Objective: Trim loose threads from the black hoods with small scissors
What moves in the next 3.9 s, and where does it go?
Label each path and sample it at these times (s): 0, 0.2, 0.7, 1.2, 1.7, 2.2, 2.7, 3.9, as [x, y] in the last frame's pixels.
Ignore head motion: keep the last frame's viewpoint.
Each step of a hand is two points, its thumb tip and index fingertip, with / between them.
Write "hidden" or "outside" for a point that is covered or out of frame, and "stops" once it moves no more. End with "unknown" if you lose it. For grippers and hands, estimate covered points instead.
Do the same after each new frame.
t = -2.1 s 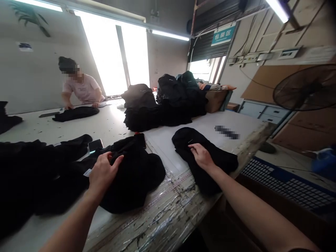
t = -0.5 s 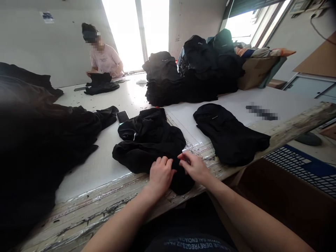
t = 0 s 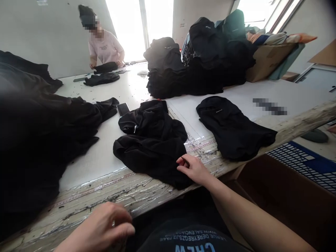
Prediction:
black hood with white label: [152, 158] [154, 158] [156, 156] [149, 171] [150, 175] [149, 176] [151, 174] [152, 174]
small thread scissors: [185, 163] [177, 171] [164, 176] [159, 158] [159, 157] [156, 163] [161, 156] [160, 164]
left hand: [129, 215]/[124, 222] [127, 172]/[130, 173] [145, 147]/[147, 147] [142, 153]/[144, 162] [137, 155]/[141, 161] [138, 155]/[144, 163] [140, 156]/[144, 164] [144, 155]/[147, 164]
right hand: [178, 166]/[177, 165] [176, 168]/[175, 171] [158, 189]/[154, 173] [158, 159]/[157, 160] [159, 160]/[158, 157] [157, 163]/[154, 162] [161, 156]/[159, 157] [160, 165]/[159, 167]

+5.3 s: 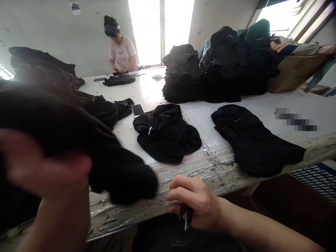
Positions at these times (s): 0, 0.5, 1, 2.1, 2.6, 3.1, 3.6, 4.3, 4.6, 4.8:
small thread scissors: [187, 216] [216, 179] [255, 174] [189, 172] [204, 164] [184, 171] [185, 171] [187, 171] [201, 163] [207, 150]
right hand: [173, 204]/[171, 204] [202, 174]/[203, 176] [230, 165]/[231, 167] [185, 174]/[184, 165] [191, 161]/[192, 164] [184, 172]/[182, 169] [185, 172]/[183, 170] [185, 172]/[184, 170] [193, 161]/[192, 161] [200, 150]/[200, 147]

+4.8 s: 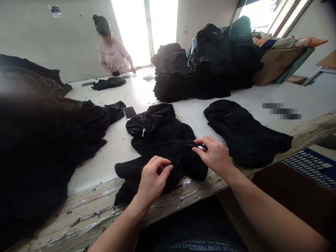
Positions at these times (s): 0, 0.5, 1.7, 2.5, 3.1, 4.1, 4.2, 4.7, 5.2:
black hood with white label: [163, 161] [163, 164] [158, 165] [168, 151] stops
small thread scissors: [201, 147] [190, 145] hidden [181, 194] [180, 181] [184, 181] [182, 182] [176, 181] [179, 180]
left hand: [172, 167]/[173, 166] [157, 168]/[158, 170] [111, 158]/[112, 161] [166, 184]/[171, 188] [169, 181]/[170, 185] [161, 176]/[160, 172] [166, 179]/[161, 171] [168, 183]/[163, 172] [170, 183]/[165, 175]
right hand: [194, 148]/[195, 145] [188, 147]/[187, 146] [190, 138]/[189, 136] [179, 190]/[174, 192] [180, 182]/[176, 179] [180, 186]/[177, 178] [180, 184]/[177, 180] [174, 184]/[170, 180] [173, 182]/[170, 180]

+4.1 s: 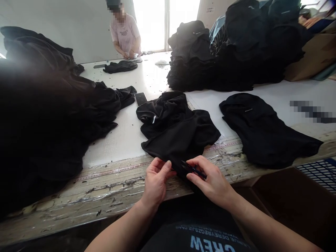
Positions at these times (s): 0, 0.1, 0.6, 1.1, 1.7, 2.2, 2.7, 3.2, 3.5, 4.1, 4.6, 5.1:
small thread scissors: [193, 170] [192, 170] [186, 169] [188, 168] [187, 166] [182, 167] [183, 167] [179, 166] [182, 166] [176, 165] [173, 165] [170, 163]
left hand: [171, 161]/[169, 158] [176, 165]/[171, 157] [178, 169]/[173, 159] [179, 169]/[175, 161] [177, 167]/[175, 161] [177, 167]/[178, 166] [172, 166]/[173, 164] [174, 167]/[175, 167] [175, 167]/[176, 167] [170, 168]/[173, 169] [152, 159]/[152, 158] [153, 160]/[155, 159]
right hand: [189, 174]/[186, 166] [189, 172]/[186, 167] [183, 171]/[180, 167] [182, 169]/[179, 167] [181, 168]/[178, 167] [180, 169]/[177, 165] [180, 168]/[178, 167] [178, 167]/[175, 166] [179, 167]/[176, 168] [174, 169]/[172, 166] [172, 168]/[168, 162] [166, 166]/[164, 164]

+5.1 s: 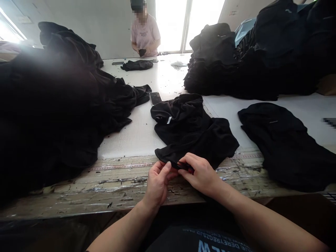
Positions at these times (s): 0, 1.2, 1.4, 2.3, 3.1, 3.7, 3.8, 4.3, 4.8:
black hood with white label: [201, 146] [203, 147] [203, 148] [209, 148] [200, 151] [201, 147] stops
small thread scissors: [185, 167] [195, 171] [197, 172] [189, 172] [204, 165] [197, 163] [195, 163] [188, 164] [191, 163]
left hand: [170, 161]/[171, 161] [180, 171]/[182, 169] [185, 176]/[188, 173] [178, 168]/[181, 174] [157, 153]/[163, 153] [175, 155]/[173, 153] [177, 158]/[175, 154] [180, 164]/[178, 160] [178, 164]/[176, 161]
right hand: [181, 169]/[180, 167] [186, 170]/[184, 171] [188, 175]/[187, 172] [190, 174]/[187, 170] [200, 167]/[198, 165] [190, 164]/[189, 161] [188, 163]/[186, 160] [183, 165]/[180, 163] [184, 163]/[181, 163]

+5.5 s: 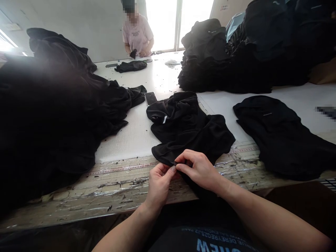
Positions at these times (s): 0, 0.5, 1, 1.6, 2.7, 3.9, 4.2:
small thread scissors: [184, 164] [180, 165] [184, 164] [189, 165] stops
left hand: [177, 166]/[176, 165] [178, 167]/[178, 167] [178, 167]/[178, 167] [172, 160]/[170, 158] [182, 169]/[179, 165] [182, 170]/[182, 169] [183, 170]/[182, 170]
right hand: [179, 165]/[177, 166] [178, 167]/[176, 166] [178, 163]/[177, 166] [182, 167]/[180, 165] [186, 170]/[183, 167] [184, 168]/[182, 168] [183, 168]/[182, 169]

